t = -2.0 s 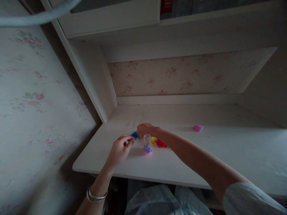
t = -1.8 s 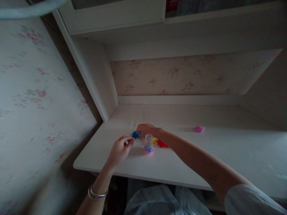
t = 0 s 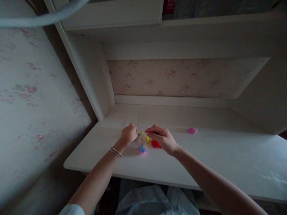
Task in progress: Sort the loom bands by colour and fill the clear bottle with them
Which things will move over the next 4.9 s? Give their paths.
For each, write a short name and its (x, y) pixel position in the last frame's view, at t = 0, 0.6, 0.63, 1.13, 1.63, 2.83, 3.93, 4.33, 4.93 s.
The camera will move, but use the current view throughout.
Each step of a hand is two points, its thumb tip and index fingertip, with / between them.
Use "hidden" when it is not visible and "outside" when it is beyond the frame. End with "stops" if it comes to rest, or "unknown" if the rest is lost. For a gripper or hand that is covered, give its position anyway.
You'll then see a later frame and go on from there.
left hand: (137, 132)/(137, 133) (139, 128)/(140, 130) (140, 129)/(141, 131) (143, 134)/(145, 137) (140, 131)/(142, 134) (129, 140)/(130, 138) (126, 138)/(125, 137) (125, 137)/(125, 137) (134, 133)/(135, 133)
right hand: (148, 134)/(145, 134) (148, 130)/(145, 130) (147, 130)/(144, 130) (140, 137)/(141, 137) (138, 137)/(139, 138) (144, 134)/(145, 136) (162, 142)/(161, 145) (163, 153)/(161, 155) (163, 155)/(161, 156)

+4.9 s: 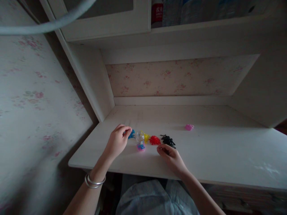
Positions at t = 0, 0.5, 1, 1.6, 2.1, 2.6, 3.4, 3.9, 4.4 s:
blue loom band: hidden hidden hidden hidden (135, 129) (137, 126) (137, 124) (138, 134) hidden
left hand: (131, 130)/(132, 131) (138, 134)/(141, 133) (129, 138)/(130, 137) (128, 147)/(130, 146) (130, 147)/(131, 147) (130, 147)/(132, 147) (128, 144)/(130, 145) (124, 137)/(123, 136) (122, 136)/(124, 137)
right hand: (159, 149)/(157, 151) (160, 150)/(158, 152) (153, 133)/(151, 134) (135, 131)/(132, 129) (137, 129)/(137, 130) (138, 125)/(139, 128) (140, 121)/(139, 123) (140, 132)/(139, 133) (140, 131)/(138, 133)

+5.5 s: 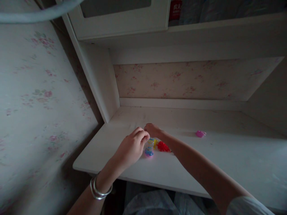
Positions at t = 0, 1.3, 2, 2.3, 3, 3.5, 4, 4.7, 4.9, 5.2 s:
blue loom band: hidden (145, 136) (145, 138) (147, 137) (152, 133) (149, 138) hidden hidden hidden hidden
left hand: (148, 137)/(149, 139) (134, 144)/(134, 142) (134, 141)/(134, 139) (133, 139)/(134, 139) (133, 138)/(134, 138) (133, 137)/(133, 137) (131, 137)/(132, 138) (148, 136)/(149, 136) (148, 137)/(150, 137) (143, 135)/(145, 134)
right hand: (146, 134)/(146, 134) (152, 139)/(150, 139) (145, 134)/(144, 133) (145, 136)/(144, 135) (153, 130)/(151, 131) (151, 137)/(149, 138) (152, 138)/(149, 138) (149, 131)/(147, 131) (146, 130)/(144, 131) (144, 131)/(141, 131)

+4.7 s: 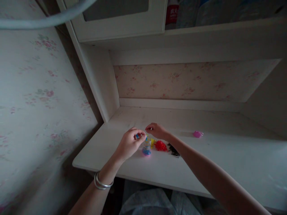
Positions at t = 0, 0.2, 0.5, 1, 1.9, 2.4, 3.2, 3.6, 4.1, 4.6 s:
left hand: (146, 135)/(146, 135) (145, 136)/(147, 136) (140, 134)/(142, 133) (129, 148)/(130, 146) (132, 145)/(132, 145) (134, 144)/(134, 144) (148, 136)/(149, 137) (142, 135)/(143, 136) (138, 146)/(140, 147) (139, 146)/(140, 147)
right hand: (147, 130)/(145, 131) (145, 130)/(142, 131) (142, 130)/(139, 130) (140, 134)/(137, 133) (151, 131)/(147, 133) (152, 137)/(148, 140) (157, 134)/(154, 136) (154, 131)/(152, 133) (141, 135)/(139, 133) (143, 132)/(142, 133)

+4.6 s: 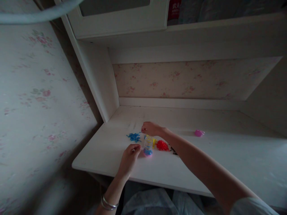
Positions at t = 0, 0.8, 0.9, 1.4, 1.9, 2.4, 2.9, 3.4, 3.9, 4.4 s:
blue loom band: (140, 133) (152, 138) (151, 137) hidden hidden hidden hidden hidden hidden hidden
blue loom band: hidden hidden hidden hidden hidden hidden hidden hidden (139, 131) (148, 134)
left hand: (140, 147)/(141, 148) (134, 141)/(134, 138) (133, 140)/(134, 139) (133, 137)/(134, 138) (148, 134)/(149, 135) (150, 135)/(151, 136) (137, 144)/(138, 144) (136, 146)/(138, 147) (136, 146)/(138, 147) (131, 143)/(131, 143)
right hand: (143, 132)/(143, 133) (158, 136)/(155, 137) (157, 136)/(155, 138) (161, 136)/(156, 136) (168, 153)/(164, 153) (169, 154)/(165, 154) (156, 132)/(153, 133) (139, 134)/(138, 134) (142, 130)/(141, 132) (155, 132)/(149, 132)

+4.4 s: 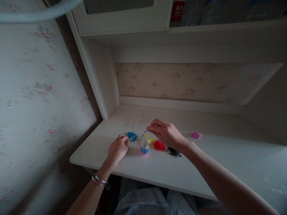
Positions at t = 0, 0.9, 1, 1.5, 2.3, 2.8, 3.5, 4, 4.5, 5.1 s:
blue loom band: (145, 132) (147, 139) hidden hidden hidden hidden hidden hidden hidden hidden
blue loom band: hidden hidden (133, 143) (135, 125) (134, 144) (134, 144) (133, 143) (141, 134) hidden hidden
left hand: (128, 141)/(129, 140) (130, 140)/(131, 142) (130, 139)/(132, 141) (139, 132)/(138, 131) (140, 133)/(139, 133) (131, 146)/(131, 144) (130, 145)/(132, 145) (137, 135)/(138, 135) (143, 138)/(146, 136) (129, 138)/(131, 137)
right hand: (152, 131)/(147, 130) (152, 138)/(146, 137) (152, 138)/(146, 136) (157, 137)/(152, 135) (156, 132)/(152, 132) (141, 134)/(139, 133) (138, 133)/(137, 135) (150, 126)/(148, 127) (156, 129)/(153, 130) (153, 137)/(147, 137)

